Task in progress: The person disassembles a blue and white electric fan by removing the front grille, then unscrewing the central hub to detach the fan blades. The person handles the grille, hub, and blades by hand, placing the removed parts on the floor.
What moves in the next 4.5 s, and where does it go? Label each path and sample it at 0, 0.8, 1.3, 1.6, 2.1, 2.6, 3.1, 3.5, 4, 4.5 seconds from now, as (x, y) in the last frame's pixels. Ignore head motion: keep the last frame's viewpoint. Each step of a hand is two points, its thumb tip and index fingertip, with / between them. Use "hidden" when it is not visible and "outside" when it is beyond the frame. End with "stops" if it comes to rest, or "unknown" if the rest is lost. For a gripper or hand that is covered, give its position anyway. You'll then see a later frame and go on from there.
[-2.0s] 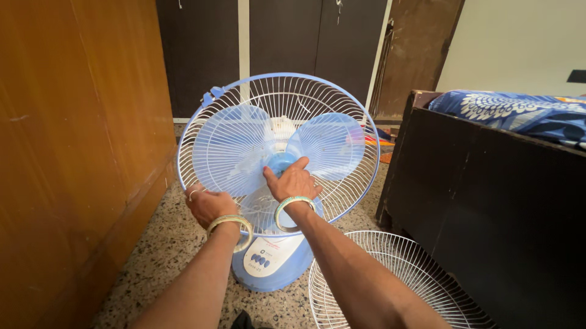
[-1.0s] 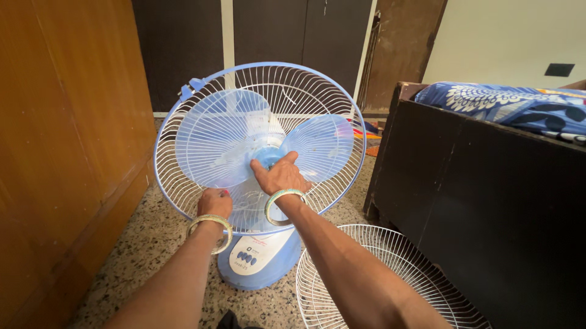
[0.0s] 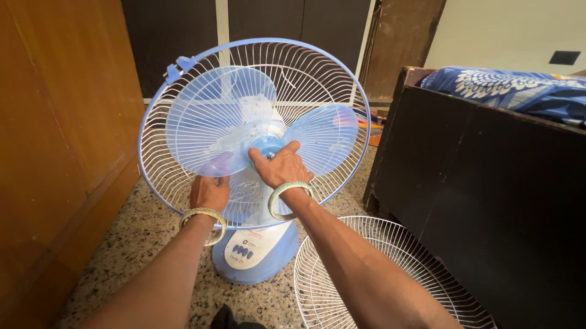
left hand: (225, 169)/(224, 155) (236, 174)/(233, 165) (234, 175)/(235, 156) (224, 166)/(239, 149) (218, 169)/(235, 151) (211, 178)/(230, 157) (210, 180)/(227, 156) (215, 165)/(240, 151) (220, 160)/(244, 147) (223, 157)/(247, 144)

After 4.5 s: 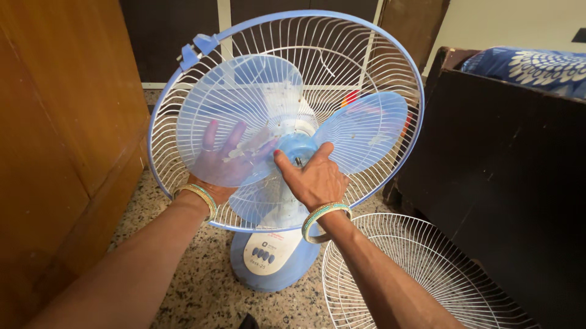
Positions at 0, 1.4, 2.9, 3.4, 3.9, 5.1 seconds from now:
left hand: (244, 157)/(273, 142) (248, 161)/(265, 147) (243, 153)/(273, 140) (233, 159)/(259, 142) (215, 174)/(227, 151) (240, 155)/(219, 117)
right hand: (276, 156)/(320, 157) (278, 161)/(320, 158) (285, 151)/(323, 162) (287, 148)/(323, 161) (284, 148)/(327, 159) (309, 141)/(297, 160)

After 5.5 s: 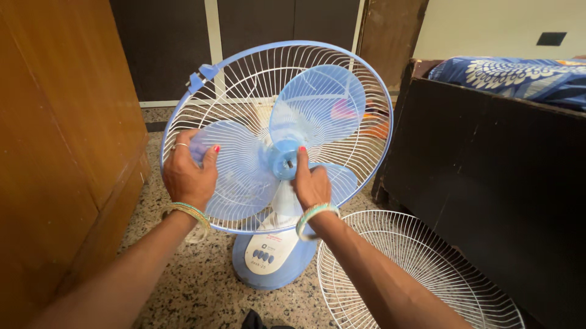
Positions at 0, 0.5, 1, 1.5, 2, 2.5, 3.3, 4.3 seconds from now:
left hand: (217, 147)/(198, 131) (217, 145)/(200, 135) (211, 140)/(193, 134) (211, 144)/(195, 138) (207, 134)/(195, 139) (203, 136)/(192, 135) (264, 173)/(248, 162) (294, 169)/(267, 164)
right hand: (298, 149)/(299, 173) (272, 181)/(288, 145) (270, 173)/(300, 147) (278, 183)/(279, 151) (269, 160)/(308, 153) (267, 178)/(296, 150) (301, 176)/(313, 164) (307, 165)/(304, 147)

